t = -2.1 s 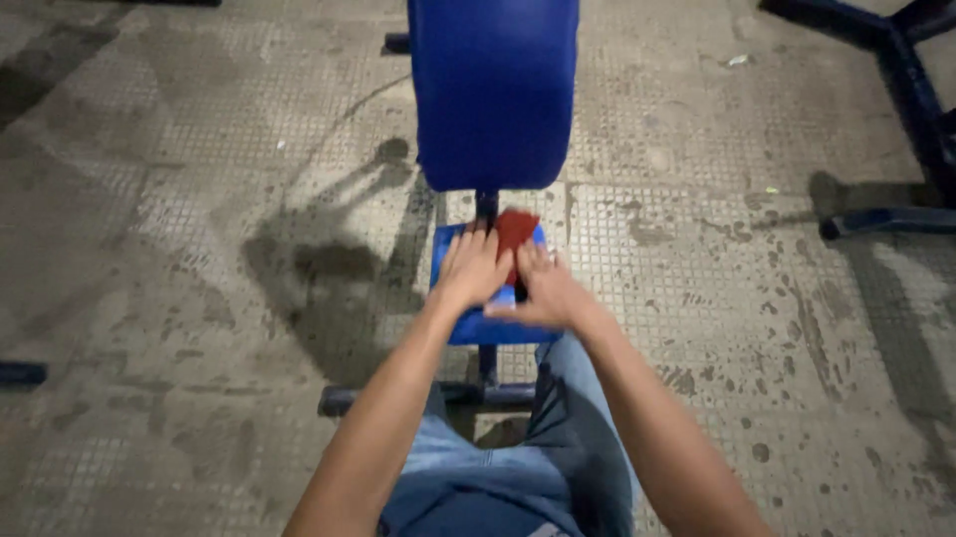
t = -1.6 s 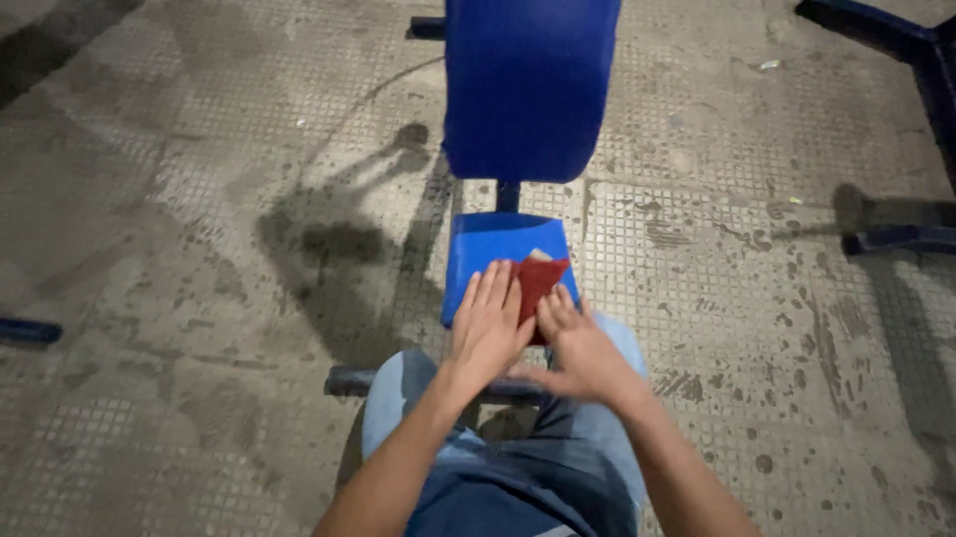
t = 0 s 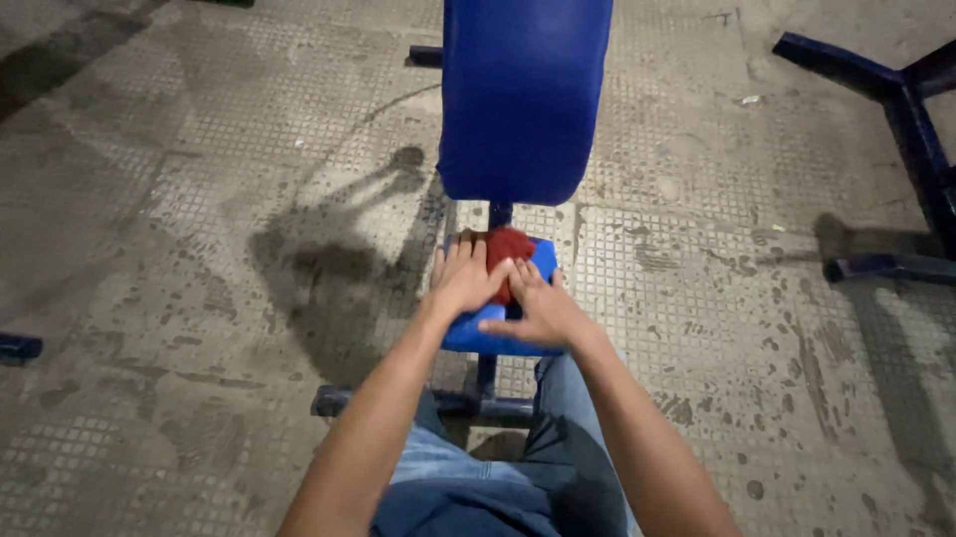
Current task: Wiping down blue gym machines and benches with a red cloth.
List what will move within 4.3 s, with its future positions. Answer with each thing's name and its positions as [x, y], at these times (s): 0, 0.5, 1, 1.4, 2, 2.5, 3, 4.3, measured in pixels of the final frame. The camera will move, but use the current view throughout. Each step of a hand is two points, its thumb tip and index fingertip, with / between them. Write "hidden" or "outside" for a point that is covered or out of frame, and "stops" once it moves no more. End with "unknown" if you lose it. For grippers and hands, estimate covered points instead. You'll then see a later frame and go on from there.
red cloth: [505, 255] [500, 317] [506, 258] [495, 280] [503, 216] [509, 266] [521, 236] [483, 249]
left hand: [509, 259]/[478, 231] [508, 351]/[482, 309] [510, 280]/[482, 247] [507, 301]/[464, 268] [495, 229]/[491, 238] [504, 297]/[486, 258] [522, 264]/[505, 225] [485, 264]/[458, 238]
right hand: [484, 330]/[514, 258] [485, 426]/[523, 328] [488, 353]/[525, 273] [490, 371]/[519, 290] [472, 284]/[512, 227] [479, 353]/[510, 286] [493, 292]/[513, 269] [450, 344]/[492, 266]

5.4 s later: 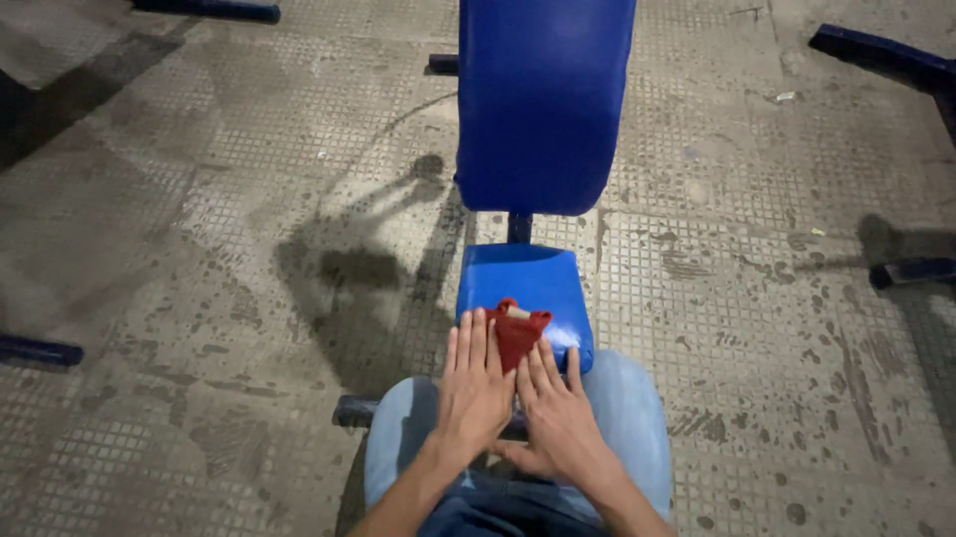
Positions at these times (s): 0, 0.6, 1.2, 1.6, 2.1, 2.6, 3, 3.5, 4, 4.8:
red cloth: [514, 336] [538, 325] [570, 278] [581, 297] [554, 308] [513, 248] [517, 311] [524, 318] [536, 253] [551, 270]
left hand: [514, 369]/[490, 322] [536, 362]/[514, 313] [568, 299]/[549, 264] [578, 323]/[561, 278] [552, 342]/[532, 298] [522, 258]/[481, 238] [521, 342]/[474, 289] [529, 351]/[519, 307] [539, 261]/[524, 233] [549, 288]/[546, 259]
right hand: [493, 444]/[524, 355] [513, 430]/[547, 338] [543, 352]/[570, 290] [549, 380]/[578, 323] [531, 398]/[566, 319] [497, 314]/[538, 254] [505, 407]/[550, 307] [504, 429]/[550, 327] [517, 305]/[540, 261] [519, 339]/[558, 276]

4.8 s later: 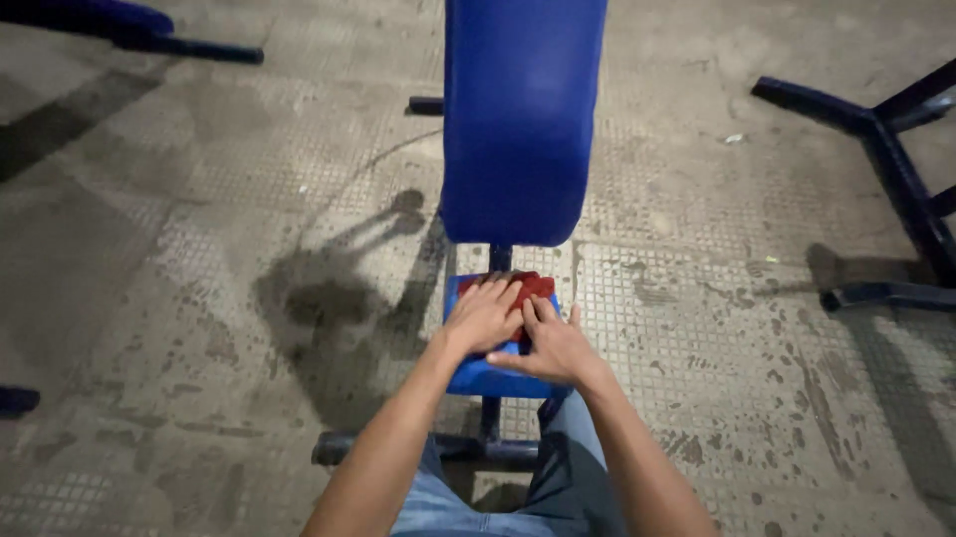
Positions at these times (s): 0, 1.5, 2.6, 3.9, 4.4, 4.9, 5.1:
red cloth: [521, 292] [510, 329] [465, 360] [497, 387] [460, 373] [479, 369] [454, 385]
left hand: [520, 310]/[516, 280] [508, 385]/[508, 319] [463, 396]/[449, 359] [515, 420]/[487, 383] [453, 403]/[444, 371] [470, 413]/[466, 364] [449, 424]/[439, 388]
right hand: [492, 366]/[529, 297] [484, 447]/[524, 345] [520, 417]/[473, 370] [521, 445]/[496, 395] [474, 443]/[451, 392] [476, 433]/[474, 374] [466, 451]/[446, 390]

